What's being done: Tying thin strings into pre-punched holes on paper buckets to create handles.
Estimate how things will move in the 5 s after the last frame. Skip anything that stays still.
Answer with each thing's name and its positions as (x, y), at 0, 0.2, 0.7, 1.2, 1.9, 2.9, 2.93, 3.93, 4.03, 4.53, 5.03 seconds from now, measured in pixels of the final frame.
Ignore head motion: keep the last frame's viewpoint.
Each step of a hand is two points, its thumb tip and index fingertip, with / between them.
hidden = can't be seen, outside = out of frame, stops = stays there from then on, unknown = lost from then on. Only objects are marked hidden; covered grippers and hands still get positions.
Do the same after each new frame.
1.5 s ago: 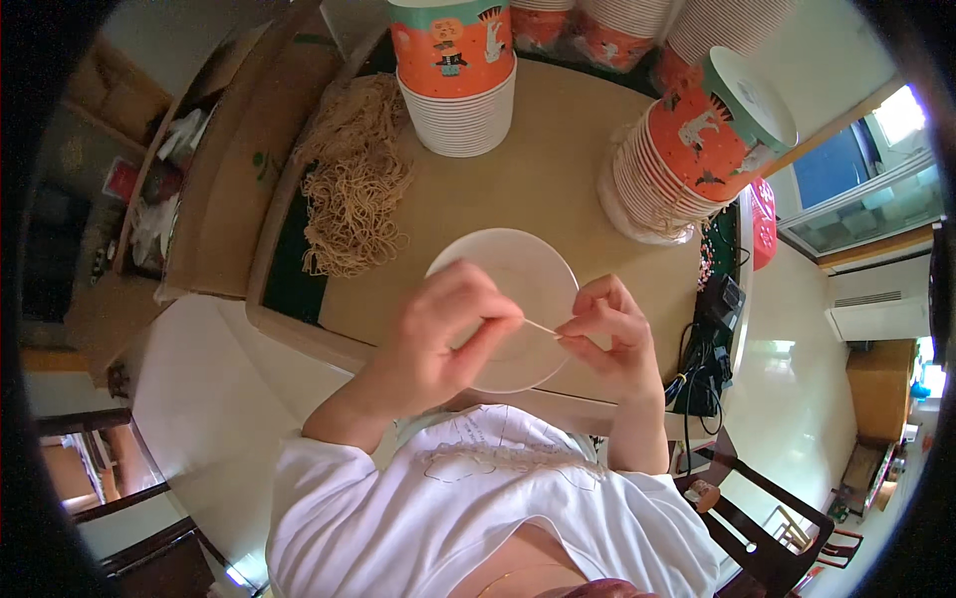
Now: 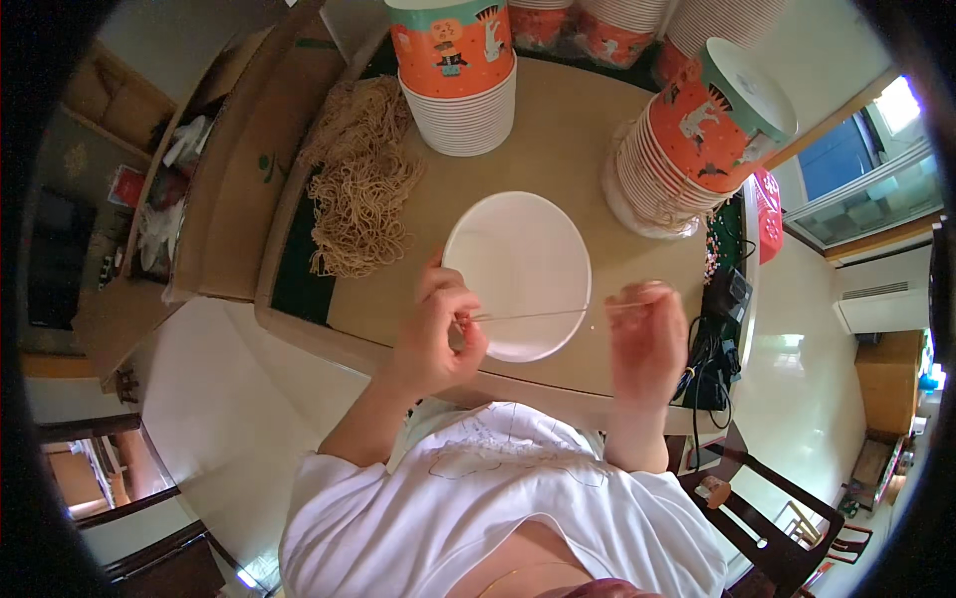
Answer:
orange paper bucket with white interior: (517, 277) (517, 279) (509, 258) (487, 247) (510, 252) (503, 246) (505, 246) (528, 237) (532, 237) (531, 237) (511, 236)
thin tan string: (541, 314) (586, 297) (581, 300) (497, 265) (511, 290) (522, 297) (523, 297) (501, 261) (505, 259) (512, 263) (501, 249)
left hand: (473, 319)/(477, 297) (454, 300)/(451, 273) (442, 261)/(458, 244) (525, 307)/(522, 294) (515, 317)/(516, 285) (519, 313)/(524, 285) (520, 312)/(524, 284) (571, 294)/(551, 303) (571, 289)/(552, 299) (576, 291)/(557, 299) (554, 289)/(564, 251)
right hand: (670, 305)/(647, 304) (734, 301)/(726, 295) (747, 314)/(736, 304) (590, 337)/(584, 314) (532, 314)/(543, 297) (531, 369)/(553, 302) (529, 369)/(550, 304) (569, 332)/(585, 285) (574, 325)/(593, 289) (577, 317)/(585, 304) (587, 279)/(592, 278)

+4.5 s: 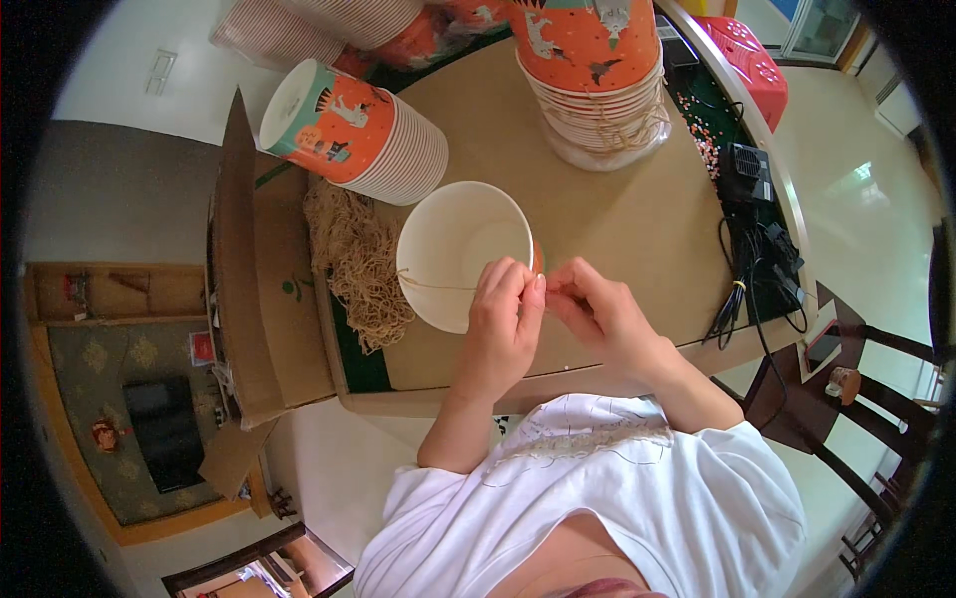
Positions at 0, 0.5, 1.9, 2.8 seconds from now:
thin tan string: (460, 289) (461, 274) (443, 301) (440, 296)
left hand: (537, 279)/(525, 295) (534, 280)/(523, 241) (519, 291)/(524, 263) (505, 264)/(502, 259)
right hand: (551, 302)/(552, 286) (557, 255)/(564, 250) (545, 278)/(544, 272) (533, 259)/(526, 250)

